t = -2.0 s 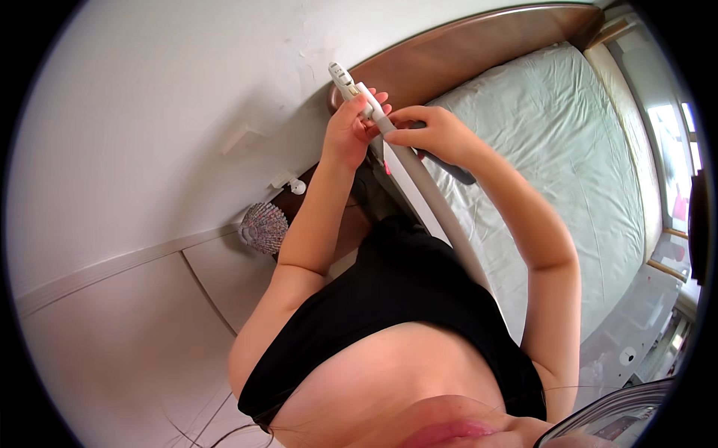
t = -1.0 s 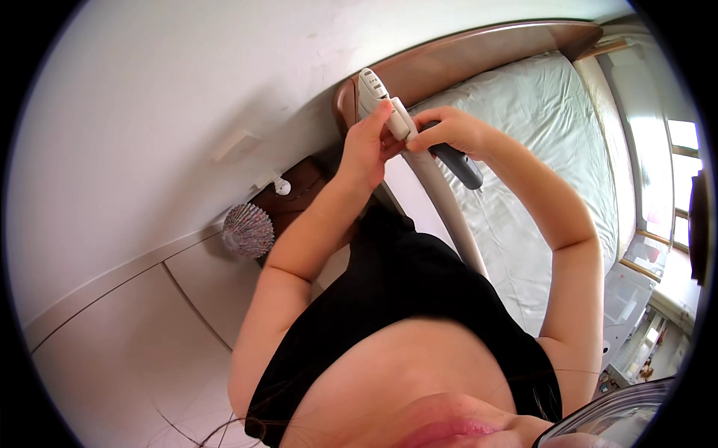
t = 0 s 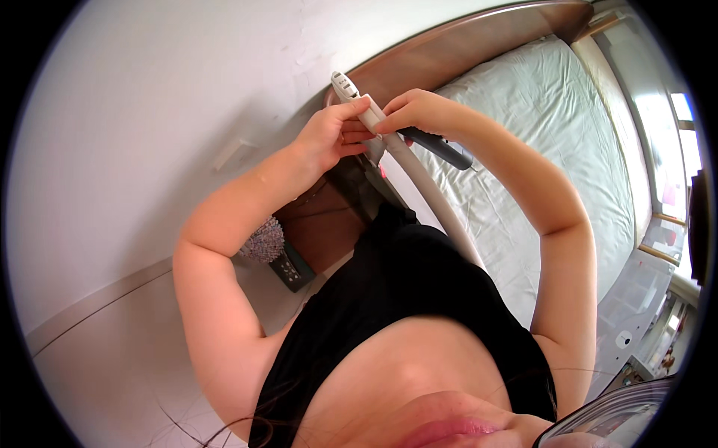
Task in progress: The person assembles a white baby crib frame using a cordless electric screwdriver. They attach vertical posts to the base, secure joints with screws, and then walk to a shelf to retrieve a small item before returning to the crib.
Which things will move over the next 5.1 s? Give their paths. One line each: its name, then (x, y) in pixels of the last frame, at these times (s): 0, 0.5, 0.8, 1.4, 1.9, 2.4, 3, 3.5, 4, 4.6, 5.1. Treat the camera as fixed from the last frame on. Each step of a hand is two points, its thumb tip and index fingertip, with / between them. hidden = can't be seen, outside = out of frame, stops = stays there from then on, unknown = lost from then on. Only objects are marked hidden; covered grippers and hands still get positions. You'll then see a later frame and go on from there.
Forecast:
black cordless electric screwdriver: (438, 147) (429, 158) (451, 221) (475, 325) (402, 413) (445, 392) (530, 360) (536, 337) (525, 338) (515, 349) (514, 351)
white fabric sliding bed guard rail: (424, 193) (422, 202) (428, 227) (459, 303) (462, 307) (494, 331) (519, 384) (514, 364) (492, 341) (487, 334) (505, 361)
left hand: (366, 94)/(374, 111) (366, 119)/(372, 131) (365, 135)/(367, 145) (339, 141)/(339, 144) (366, 146)/(358, 141) (488, 268)/(489, 263) (516, 368)/(527, 369) (527, 346)/(543, 333) (520, 345)/(533, 329) (509, 353)/(523, 339) (507, 355)/(521, 343)
right hand: (380, 128)/(383, 133) (374, 147)/(384, 140) (376, 176)/(392, 171) (447, 280)/(449, 280) (424, 398)/(420, 395) (465, 390)/(464, 386) (528, 417)/(532, 408) (538, 398)/(533, 389) (513, 364)/(507, 356) (492, 351)/(492, 347) (477, 359)/(474, 353)

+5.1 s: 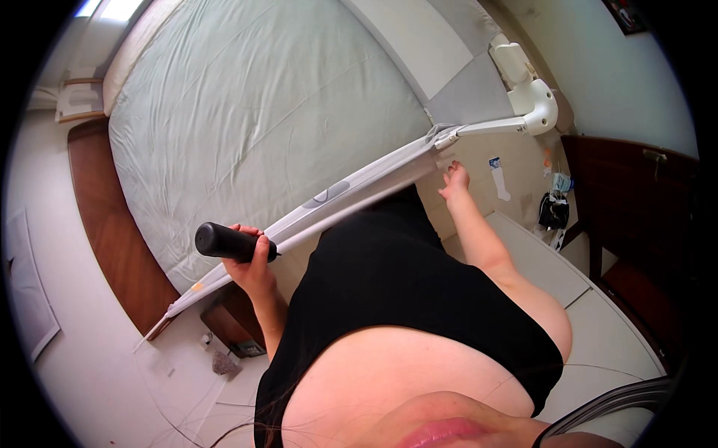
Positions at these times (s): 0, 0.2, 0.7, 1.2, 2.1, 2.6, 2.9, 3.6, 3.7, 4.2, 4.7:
black cordless electric screwdriver: (234, 244) (234, 248) (249, 277) (264, 302) (298, 295) (375, 296) (364, 306) (336, 330) (334, 332) (326, 335) (333, 333)
white fabric sliding bed guard rail: (329, 199) (325, 194) (340, 197) (318, 216) (238, 153) (259, 162) (239, 176) (196, 215) (193, 217) (202, 202) (234, 177)
left hand: (262, 238)/(235, 225) (262, 242)/(235, 229) (276, 272)/(249, 259) (288, 295)/(262, 288) (296, 271)/(293, 291) (357, 282)/(373, 301) unknown
right hand: (454, 159)/(450, 157) (444, 140)/(445, 146) (431, 153)/(433, 160) (449, 152)/(449, 148) (252, 160)/(259, 158) (212, 253)/(213, 248) (222, 241)/(222, 232) (213, 238)/(206, 239) (214, 238)/(209, 239) (218, 238)/(212, 230) (240, 218)/(236, 211)

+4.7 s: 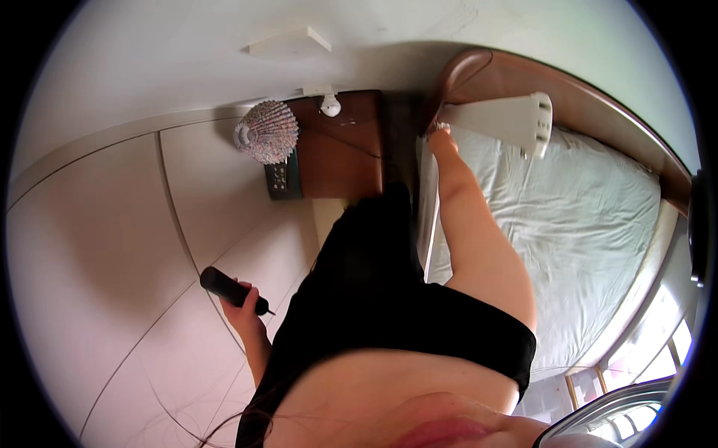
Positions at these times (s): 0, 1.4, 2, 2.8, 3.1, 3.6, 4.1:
black cordless electric screwdriver: (233, 291) (232, 168) (442, 182) (371, 379) (345, 403) (352, 418) (413, 423)
white fabric sliding bed guard rail: (427, 241) (422, 239) (438, 276) stops
left hand: (253, 289)/(232, 278) (251, 176)/(241, 159) (422, 182)/(447, 178) (410, 361)/(416, 380) (449, 375)/(460, 384) (456, 408)/(470, 414) (422, 413)/(442, 414)
right hand: (431, 132)/(443, 132) (418, 246)/(419, 246) (339, 281)/(336, 277) (353, 374)/(373, 371) (338, 395)/(352, 397) (349, 414)/(359, 415) (407, 420)/(419, 419)

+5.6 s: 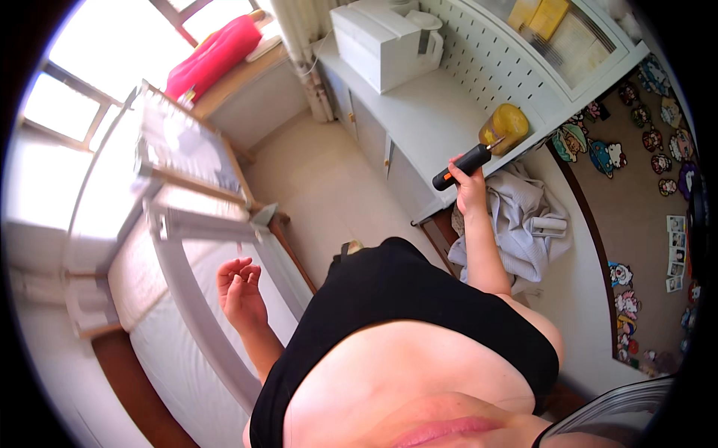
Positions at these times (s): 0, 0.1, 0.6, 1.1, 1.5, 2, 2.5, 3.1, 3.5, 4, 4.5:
black cordless electric screwdriver: (463, 167) (466, 167) (445, 89) (362, 47) (331, 23) (330, 38) (353, 29) outside outside hidden hidden
ribbed translucent cabinet door with yellow handle: (544, 34) (544, 34) (544, 34) (544, 34) (491, 10) outside outside outside outside outside outside
left hand: (237, 279)/(234, 260) (232, 247)/(230, 230) (276, 132)/(276, 116) (358, 61)/(357, 40) (332, 36)/(334, 24) (335, 38)/(342, 18) (346, 29)/(355, 10) outside outside outside outside
right hand: (451, 164)/(461, 154) (455, 163)/(465, 156) (435, 90)/(440, 81) (418, 29)/(435, 11) (490, 58)/(499, 50) (477, 23)/(503, 15) outside outside outside outside outside

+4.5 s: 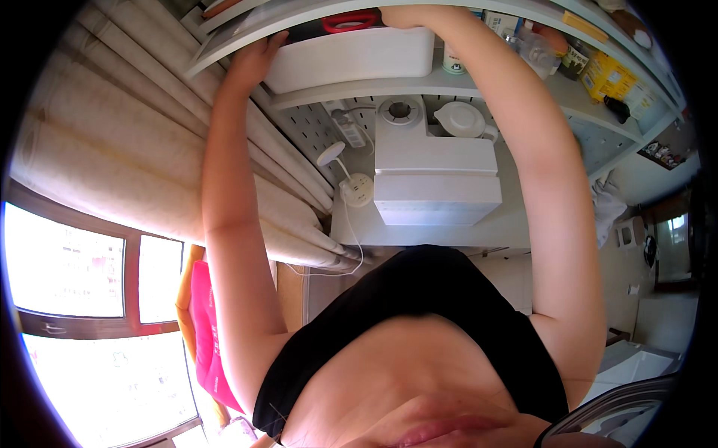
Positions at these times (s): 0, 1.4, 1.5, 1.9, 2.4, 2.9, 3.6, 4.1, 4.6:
ribbed translucent cabinet door with yellow handle: (482, 3) (482, 3) (482, 3) (471, 3) (498, 17) (535, 47) (489, 51) (503, 39) (503, 39)
left hand: (286, 31)/(282, 22) (312, 36)/(306, 21) (312, 36)/(308, 23) (306, 34)/(299, 20) (321, 178)/(330, 164) (352, 216)/(362, 214) (382, 231)/(401, 228) (468, 248)/(480, 241) (593, 320)/(594, 325)
right hand: (370, 10)/(367, 0) (457, 103)/(448, 100) (465, 105)/(458, 102) (540, 34)/(550, 15) (526, 48)/(536, 46) (559, 89)/(564, 80) (477, 126)/(475, 97) (511, 259)/(517, 235) (585, 361)/(592, 358)

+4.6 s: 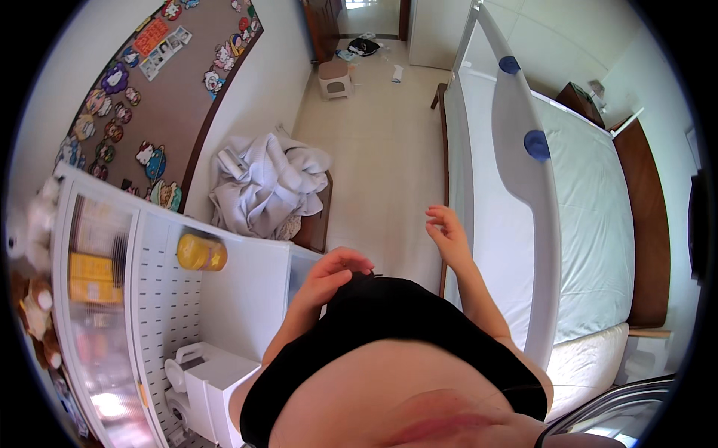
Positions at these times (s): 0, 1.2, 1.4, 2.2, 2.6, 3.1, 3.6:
left hand: (348, 272)/(362, 259) outside outside outside (495, 11)/(498, 16) (506, 32)/(508, 35) (496, 28)/(496, 28)
right hand: (428, 227)/(428, 214) (453, 52)/(452, 49) (443, 34)/(442, 32) (475, 37)/(477, 37) (510, 55)/(512, 57) (541, 53)/(542, 55) (554, 60)/(553, 60)

